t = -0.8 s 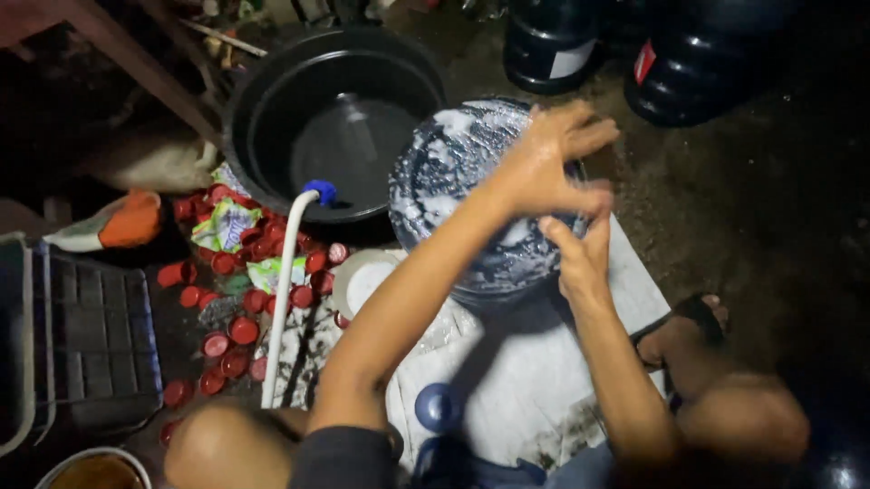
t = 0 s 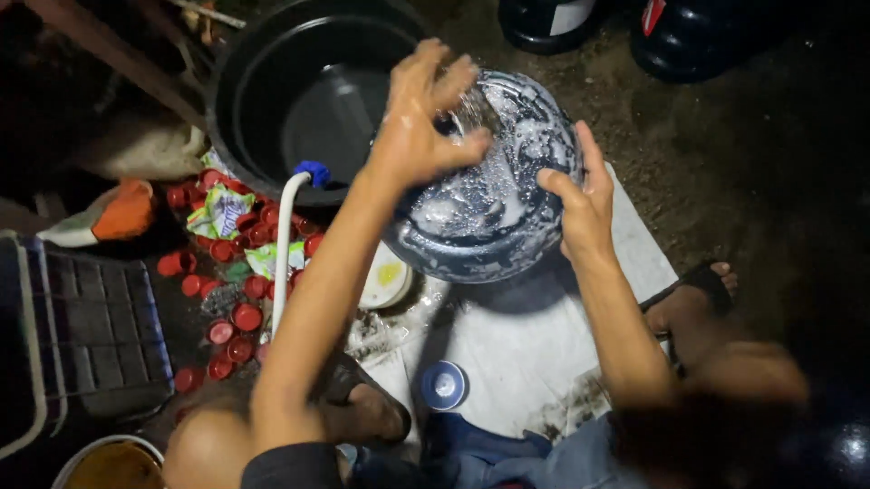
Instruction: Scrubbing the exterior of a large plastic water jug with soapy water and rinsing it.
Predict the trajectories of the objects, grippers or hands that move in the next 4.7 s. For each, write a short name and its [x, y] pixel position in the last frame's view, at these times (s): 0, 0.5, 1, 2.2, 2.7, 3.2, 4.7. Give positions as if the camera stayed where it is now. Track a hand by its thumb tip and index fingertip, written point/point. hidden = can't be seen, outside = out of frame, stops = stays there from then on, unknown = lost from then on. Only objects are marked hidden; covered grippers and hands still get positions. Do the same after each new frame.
large blue plastic water jug: [483, 179] [506, 165] [514, 153] [523, 168] [547, 160] [544, 211] [503, 253]
dark scrubbing sponge: [466, 117] [463, 141] [483, 180] [415, 143] [340, 275] [340, 275] hidden
left hand: [482, 139]/[473, 67] [476, 177]/[469, 111] [500, 227]/[499, 147] [467, 146]/[422, 101] [395, 201]/[388, 204] [425, 246]/[463, 264] [436, 234]/[424, 202]
right hand: [549, 181]/[576, 125] [586, 167]/[608, 122] [589, 140]/[628, 108] [607, 153]/[604, 140] [639, 142]/[626, 121] [646, 200]/[617, 159] [577, 235]/[581, 206]

